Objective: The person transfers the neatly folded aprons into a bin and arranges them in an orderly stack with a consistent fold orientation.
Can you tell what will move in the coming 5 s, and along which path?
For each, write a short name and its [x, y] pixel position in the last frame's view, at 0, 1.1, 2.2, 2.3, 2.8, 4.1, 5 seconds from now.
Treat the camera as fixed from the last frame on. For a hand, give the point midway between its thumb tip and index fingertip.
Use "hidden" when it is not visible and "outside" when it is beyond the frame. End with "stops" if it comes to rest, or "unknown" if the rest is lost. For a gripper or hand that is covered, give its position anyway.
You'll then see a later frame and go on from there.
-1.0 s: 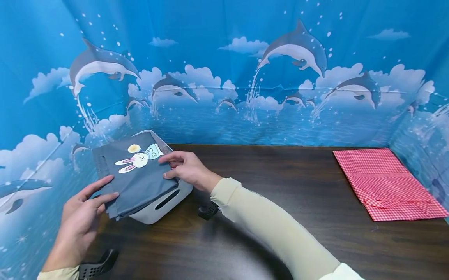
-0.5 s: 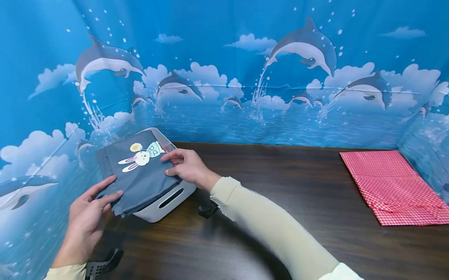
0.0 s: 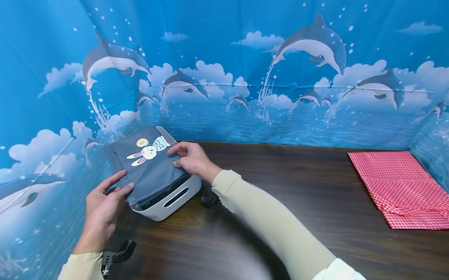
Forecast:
right hand: [165, 159] [172, 157] stops

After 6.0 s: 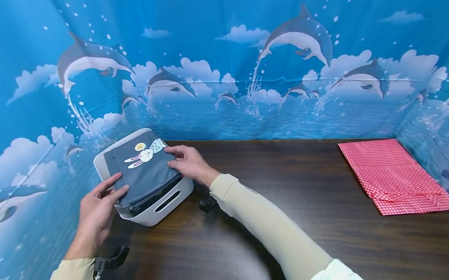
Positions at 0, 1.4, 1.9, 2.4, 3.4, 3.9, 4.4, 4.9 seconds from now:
gray folded apron with bunny print: [142, 168] [154, 174] stops
red gingham folded apron: [390, 175] [390, 175] [390, 175] [395, 172] [360, 176] [332, 176] [313, 179] [313, 179]
left hand: [120, 178] [168, 177] [190, 179] [192, 180] [192, 180] [193, 180] [192, 180] [249, 183]
right hand: [160, 156] [225, 151] [312, 148] [366, 165] [336, 177] [309, 181] [293, 186] [293, 186]

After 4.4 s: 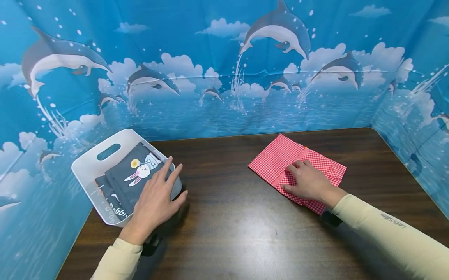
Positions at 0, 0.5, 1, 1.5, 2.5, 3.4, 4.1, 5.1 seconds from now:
red gingham folded apron: [297, 170] [297, 171] [298, 170] [293, 179] [282, 189] [267, 197] stops
left hand: [179, 179] [237, 178] [265, 192] [257, 189] [255, 196] [227, 186] stops
right hand: [279, 179] [279, 179] [279, 178] [273, 185] [280, 188] [286, 181] [286, 188] [283, 185]

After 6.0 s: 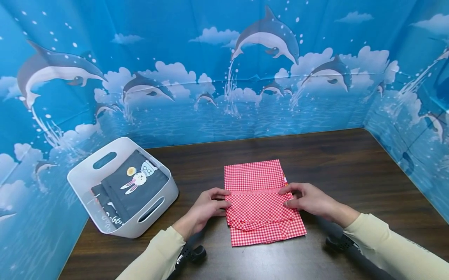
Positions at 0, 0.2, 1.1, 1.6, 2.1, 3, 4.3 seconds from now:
red gingham folded apron: [261, 201] [261, 201] [262, 201] [262, 201] [262, 202] [261, 201] [255, 174]
left hand: [225, 198] [225, 198] [225, 200] [226, 201] [225, 201] [225, 201] [212, 171]
right hand: [275, 200] [275, 200] [275, 200] [276, 201] [276, 201] [275, 201] [277, 172]

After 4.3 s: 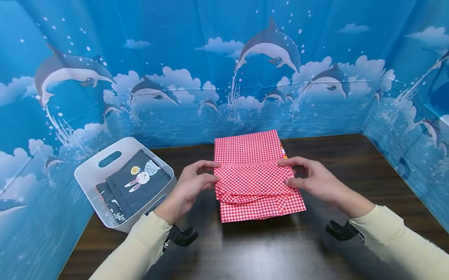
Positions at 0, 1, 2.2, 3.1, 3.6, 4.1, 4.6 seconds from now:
red gingham folded apron: [255, 174] [239, 168] [174, 175] [142, 190] [128, 191] [121, 192] [119, 187]
left hand: [213, 170] [197, 163] [134, 176] [101, 195] [87, 199] [82, 201] [78, 197]
right hand: [276, 173] [261, 165] [197, 168] [170, 178] [159, 174] [152, 173] [148, 167]

